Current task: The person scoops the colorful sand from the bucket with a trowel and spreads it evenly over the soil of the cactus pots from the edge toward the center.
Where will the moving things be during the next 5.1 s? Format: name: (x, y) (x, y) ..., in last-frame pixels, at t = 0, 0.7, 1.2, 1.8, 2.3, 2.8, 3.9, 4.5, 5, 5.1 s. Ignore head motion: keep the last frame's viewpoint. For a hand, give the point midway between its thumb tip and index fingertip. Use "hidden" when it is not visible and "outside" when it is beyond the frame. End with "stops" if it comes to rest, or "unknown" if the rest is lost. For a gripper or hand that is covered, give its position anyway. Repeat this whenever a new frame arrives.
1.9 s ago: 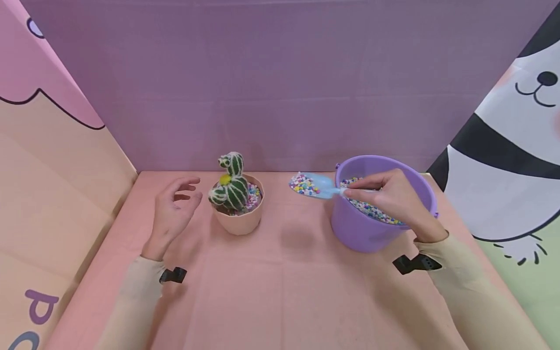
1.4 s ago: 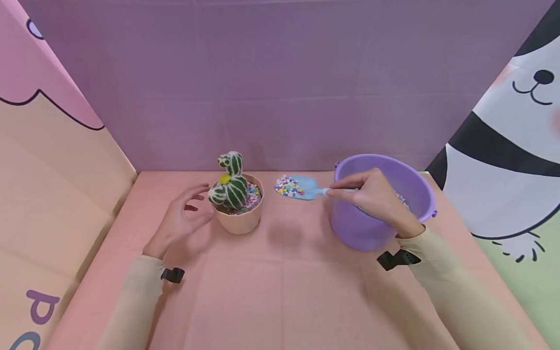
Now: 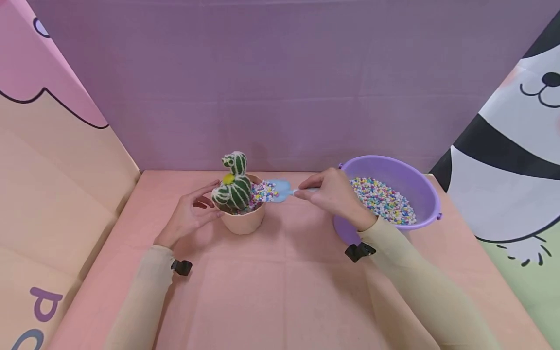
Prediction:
left hand: (234, 196) (234, 197) (235, 199) (236, 206) (237, 210) (234, 205) (237, 213) stops
right hand: (307, 191) (302, 186) (302, 185) (304, 185) (303, 186) (301, 186) (300, 186) (295, 184) (296, 188) (297, 189)

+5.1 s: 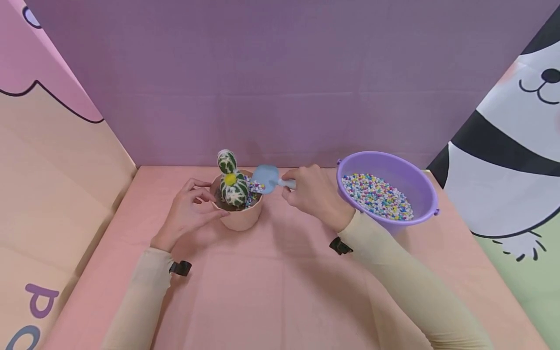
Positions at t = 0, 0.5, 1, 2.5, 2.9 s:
light blue trowel: (272, 179) (272, 178) (270, 178) (303, 173) (316, 169)
left hand: (233, 208) (233, 208) (234, 208) (228, 189) (247, 192)
right hand: (295, 183) (299, 186) (294, 186) (327, 181) (339, 176)

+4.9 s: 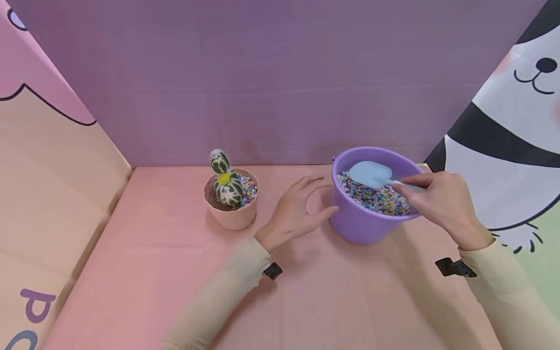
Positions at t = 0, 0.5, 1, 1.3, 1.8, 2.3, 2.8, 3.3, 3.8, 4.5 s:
light blue trowel: (380, 178) (396, 179) (381, 178) (374, 187) (373, 194) (382, 189) (387, 184) stops
left hand: (342, 195) (354, 189) (355, 191) (356, 191) (354, 192) (355, 191) (355, 191) (354, 191) (355, 191) (351, 187)
right hand: (403, 184) (413, 183) (399, 183) (396, 191) (391, 195) (404, 193) (414, 190) (421, 193) stops

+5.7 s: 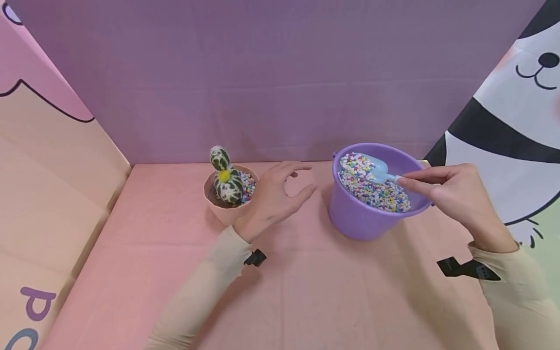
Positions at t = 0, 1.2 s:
light blue trowel: (378, 172) (342, 177)
left hand: (323, 177) (283, 174)
right hand: (409, 180) (372, 182)

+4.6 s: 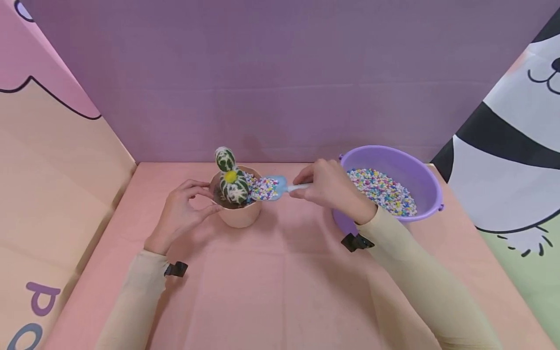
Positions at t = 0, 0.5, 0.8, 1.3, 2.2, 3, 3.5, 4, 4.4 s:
light blue trowel: (279, 187) (278, 183) (278, 184) (278, 186) (280, 187) (281, 190) (285, 190) (288, 191) (299, 180)
right hand: (302, 188) (304, 182) (303, 183) (303, 184) (305, 185) (307, 188) (313, 191) (312, 195) (323, 186)

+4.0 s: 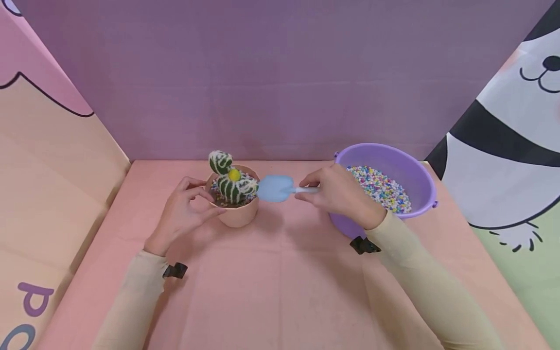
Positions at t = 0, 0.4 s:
light blue trowel: (284, 189) (295, 178)
right hand: (308, 193) (319, 184)

